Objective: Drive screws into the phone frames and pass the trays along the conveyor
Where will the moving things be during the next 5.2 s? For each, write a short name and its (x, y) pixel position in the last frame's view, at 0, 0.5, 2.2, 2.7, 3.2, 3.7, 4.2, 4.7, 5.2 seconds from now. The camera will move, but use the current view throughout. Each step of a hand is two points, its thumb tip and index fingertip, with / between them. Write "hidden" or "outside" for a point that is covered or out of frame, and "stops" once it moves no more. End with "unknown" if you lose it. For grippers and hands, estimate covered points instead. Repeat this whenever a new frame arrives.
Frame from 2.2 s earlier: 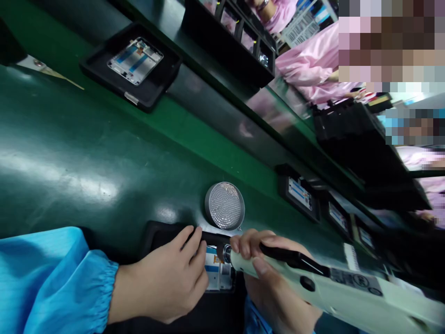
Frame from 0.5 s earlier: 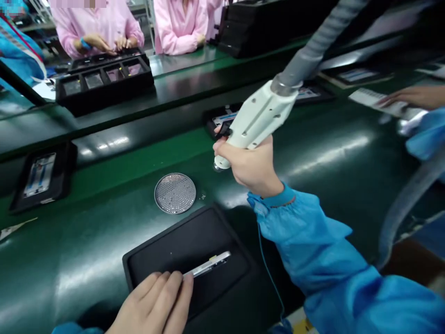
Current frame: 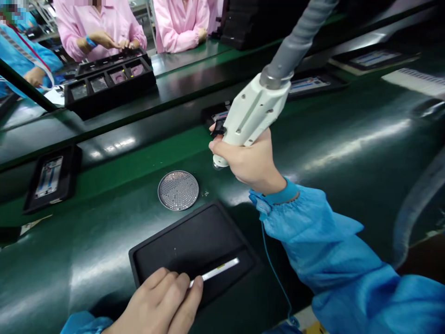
white electric screwdriver: (250, 113) (248, 116) (225, 134) (226, 132) (241, 122) (242, 123) stops
silver phone frame: (202, 277) (202, 283) hidden hidden hidden (204, 284) (205, 283) (204, 289) (203, 287)
right hand: (211, 144)/(215, 136) (209, 144)/(215, 142) (202, 145)/(205, 141) (201, 148)/(210, 146) (206, 146)/(210, 139) (209, 145)/(214, 143) (207, 145)/(214, 144) (207, 145)/(213, 142) (208, 146)/(216, 147)

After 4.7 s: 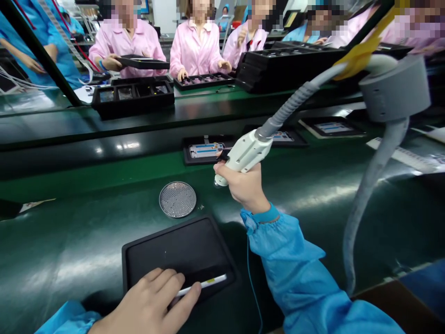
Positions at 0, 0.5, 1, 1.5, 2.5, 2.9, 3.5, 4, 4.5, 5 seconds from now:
white electric screwdriver: (244, 155) (244, 155) (245, 155) (245, 155) (252, 152) (251, 153) (261, 150) (258, 152) (260, 148) (261, 148)
black tray: (179, 263) (179, 263) (179, 263) (179, 263) (176, 254) (105, 157) (170, 277) (172, 287) stops
silver phone frame: (191, 289) (191, 286) (190, 284) (191, 286) (174, 251) (100, 153) (168, 275) (175, 279) (178, 283) (178, 284)
left hand: (184, 308)/(198, 283) (183, 301)/(199, 283) (183, 304)/(197, 284) (186, 308)/(199, 288) (149, 228)/(154, 229) (100, 161)/(94, 160) (149, 256)/(158, 247) (165, 299)/(176, 252) (167, 296)/(185, 259) (168, 295)/(185, 263)
right hand: (215, 163)/(220, 162) (215, 165)/(221, 166) (215, 166)/(220, 167) (215, 166)/(220, 164) (220, 158)/(229, 150) (225, 155)/(233, 150) stops

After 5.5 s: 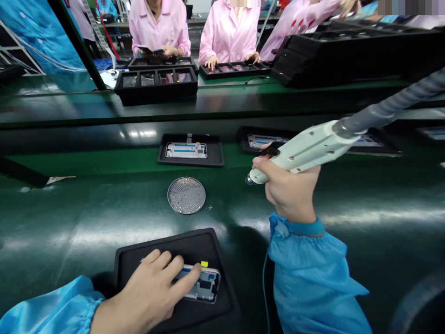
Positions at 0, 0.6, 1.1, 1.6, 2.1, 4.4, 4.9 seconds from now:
silver phone frame: (184, 281) (187, 285) (184, 284) (186, 285) (181, 280) (66, 149) (66, 149)
black tray with gray tape: (191, 150) (191, 150) (191, 150) (191, 150) (191, 150) (164, 159) (162, 222)
silver phone frame: (186, 150) (186, 150) (186, 150) (186, 150) (186, 150) (154, 157) (138, 267)
left hand: (171, 285)/(198, 264) (172, 282)/(199, 268) (171, 286)/(193, 265) (172, 283)/(194, 266) (164, 292)/(190, 257) (138, 173)/(136, 168) (122, 279)/(116, 276)

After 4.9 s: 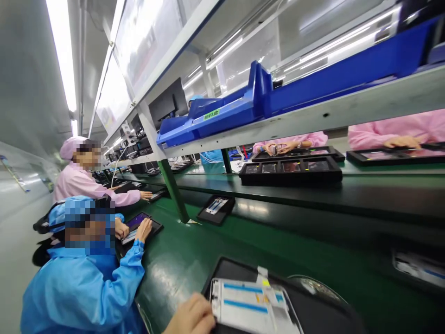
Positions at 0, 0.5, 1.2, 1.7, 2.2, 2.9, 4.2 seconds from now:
white electric screwdriver: hidden outside (328, 261) (320, 260) (322, 263) (290, 296) (284, 304)
black tray with gray tape: (275, 306) outside stops
silver phone frame: (254, 308) (258, 325) (254, 312) (258, 311) (256, 311) (257, 325) outside
left hand: (219, 328)/(214, 321) outside outside outside outside outside outside

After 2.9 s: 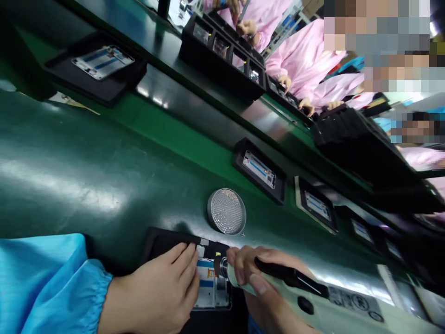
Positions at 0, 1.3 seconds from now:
white electric screwdriver: (316, 304) (284, 297)
right hand: (255, 275)/(267, 259) (231, 272)/(240, 266)

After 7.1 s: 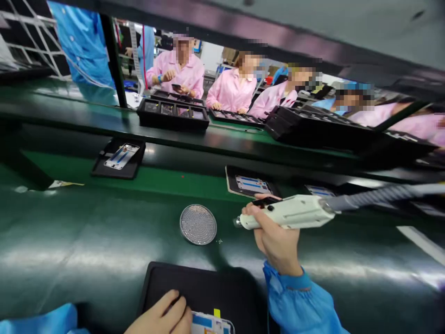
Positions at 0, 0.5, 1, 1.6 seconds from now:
white electric screwdriver: (286, 213) (217, 202) (215, 203) (241, 271)
right hand: (249, 204)/(257, 198) (192, 202)/(197, 197) (190, 205)/(195, 200) (209, 264)/(207, 252)

